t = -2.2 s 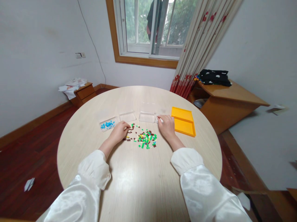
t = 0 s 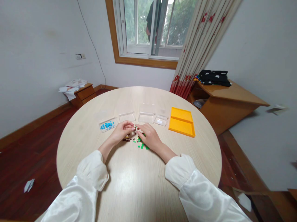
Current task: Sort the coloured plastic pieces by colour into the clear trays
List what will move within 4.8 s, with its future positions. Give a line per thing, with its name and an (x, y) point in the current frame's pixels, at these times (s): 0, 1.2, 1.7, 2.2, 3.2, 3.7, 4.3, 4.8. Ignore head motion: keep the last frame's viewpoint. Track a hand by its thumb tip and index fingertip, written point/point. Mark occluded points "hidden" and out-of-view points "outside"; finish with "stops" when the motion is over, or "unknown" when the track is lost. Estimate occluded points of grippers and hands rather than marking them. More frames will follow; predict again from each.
small white plastic piece: (135, 128) (159, 120) hidden hidden hidden hidden hidden hidden
small white plastic piece: hidden hidden hidden (128, 130) (137, 129) (152, 120) hidden hidden
left hand: (136, 129)/(133, 127) (126, 128)/(129, 129) (127, 129)/(130, 128) (127, 130)/(128, 131) (136, 129)/(137, 130) (132, 127)/(134, 128) (134, 129)/(137, 129) (134, 130)/(136, 131)
right hand: (137, 131)/(134, 127) (159, 121)/(159, 121) (160, 122)/(159, 121) (160, 121)/(159, 120) (138, 130)/(136, 130) (153, 120)/(152, 122) (162, 119)/(160, 119) (162, 119)/(160, 117)

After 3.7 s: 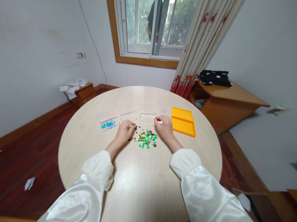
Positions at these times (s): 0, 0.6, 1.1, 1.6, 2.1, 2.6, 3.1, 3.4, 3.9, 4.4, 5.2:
small white plastic piece: hidden hidden (138, 128) (140, 126) (142, 127) (161, 117) hidden hidden hidden hidden hidden
small white plastic piece: hidden hidden hidden hidden hidden hidden hidden hidden (135, 125) (142, 127) (149, 122)
left hand: (134, 126)/(136, 126) (136, 128)/(139, 127) (136, 128)/(138, 130) (140, 126)/(139, 125) (141, 125)/(140, 125) (136, 126)/(138, 124) (139, 130)/(139, 130) (139, 131)/(138, 132) (135, 126)/(137, 126) (144, 125)/(141, 128) (139, 127)/(135, 134)
right hand: (155, 119)/(154, 120) (163, 118)/(162, 117) (163, 117)/(162, 116) (147, 125)/(143, 124) (143, 128)/(143, 128) (161, 117)/(160, 119) (165, 118)/(164, 117) (165, 118)/(164, 115) (161, 118)/(159, 117) (142, 129)/(141, 127) (150, 123)/(149, 126)

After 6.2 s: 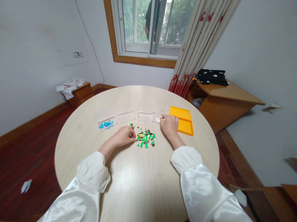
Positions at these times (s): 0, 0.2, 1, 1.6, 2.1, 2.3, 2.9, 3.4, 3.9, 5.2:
small white plastic piece: (136, 139) (135, 138) (135, 127) (139, 129) (150, 120) (157, 118) hidden hidden hidden hidden
small white plastic piece: hidden hidden hidden hidden hidden hidden hidden (137, 136) (136, 134) (140, 128)
left hand: (135, 139)/(135, 140) (133, 138)/(135, 140) (136, 127)/(134, 127) (142, 128)/(138, 126) (137, 133)/(139, 135) (136, 136)/(140, 136) (135, 136)/(138, 138) (135, 136)/(138, 138) (134, 135)/(137, 137) (141, 126)/(139, 133)
right hand: (162, 118)/(161, 116) (162, 118)/(161, 116) (150, 121)/(147, 120) (139, 130)/(138, 130) (151, 120)/(151, 122) (158, 117)/(157, 119) (164, 117)/(162, 116) (165, 116)/(162, 115) (164, 116)/(161, 115) (141, 128)/(140, 129)

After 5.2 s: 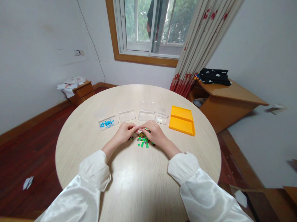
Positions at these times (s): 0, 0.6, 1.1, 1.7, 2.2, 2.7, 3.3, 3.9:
small white plastic piece: (139, 128) (163, 116) hidden hidden hidden hidden hidden hidden
small white plastic piece: hidden hidden (130, 131) (133, 127) (140, 129) (145, 125) (161, 116) hidden
left hand: (140, 127)/(137, 133) (128, 129)/(129, 131) (128, 131)/(130, 134) (132, 127)/(133, 129) (141, 128)/(139, 131) (138, 131)/(138, 134) (135, 139)/(137, 140) (136, 140)/(137, 141)
right hand: (140, 128)/(138, 130) (163, 116)/(162, 118) (165, 117)/(163, 116) (153, 121)/(149, 120) (139, 130)/(139, 130) (145, 125)/(144, 126) (162, 117)/(160, 117) (163, 117)/(161, 115)

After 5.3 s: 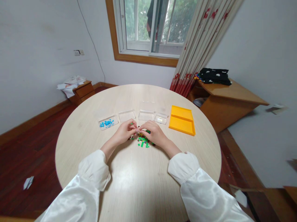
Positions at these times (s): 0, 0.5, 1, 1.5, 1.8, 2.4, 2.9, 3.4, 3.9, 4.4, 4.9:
small white plastic piece: (139, 129) (147, 123) (162, 117) hidden hidden hidden hidden hidden hidden hidden hidden
small white plastic piece: hidden hidden hidden hidden hidden hidden (135, 135) (135, 135) (139, 129) (142, 128) (160, 116)
left hand: (141, 130)/(136, 128) (136, 127)/(135, 129) (137, 134)/(141, 133) (138, 136)/(142, 137) (136, 136)/(139, 138) (134, 135)/(136, 137) (135, 135)/(135, 137) (134, 134)/(135, 137) (137, 128)/(138, 130) (136, 126)/(135, 130) (127, 130)/(127, 132)
right hand: (139, 131)/(138, 132) (148, 123)/(147, 124) (164, 117)/(163, 118) (164, 117)/(162, 117) (163, 117)/(162, 117) (163, 117)/(161, 117) (162, 117)/(160, 117) (159, 118)/(157, 118) (140, 130)/(138, 129) (141, 129)/(142, 129) (161, 116)/(161, 118)

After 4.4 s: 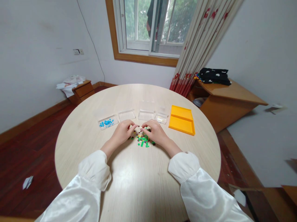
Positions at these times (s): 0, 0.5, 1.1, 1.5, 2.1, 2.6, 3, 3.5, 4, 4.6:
small white plastic piece: (142, 128) (160, 115) hidden hidden hidden hidden hidden hidden hidden hidden
small white plastic piece: hidden hidden hidden (127, 139) (127, 139) (127, 137) (132, 128) (139, 130) (152, 119) hidden
left hand: (136, 125)/(135, 129) (127, 130)/(127, 131) (124, 137)/(128, 140) (126, 139)/(128, 139) (125, 139)/(125, 141) (125, 138)/(126, 140) (133, 130)/(132, 131) (140, 130)/(138, 131) (139, 132)/(138, 135) (144, 140)/(149, 134)
right hand: (141, 128)/(141, 129) (161, 116)/(161, 117) (164, 117)/(164, 117) (164, 117)/(163, 116) (164, 116)/(163, 116) (163, 116)/(162, 116) (147, 124)/(144, 124) (139, 131)/(138, 131) (153, 120)/(151, 122) (164, 117)/(164, 116)

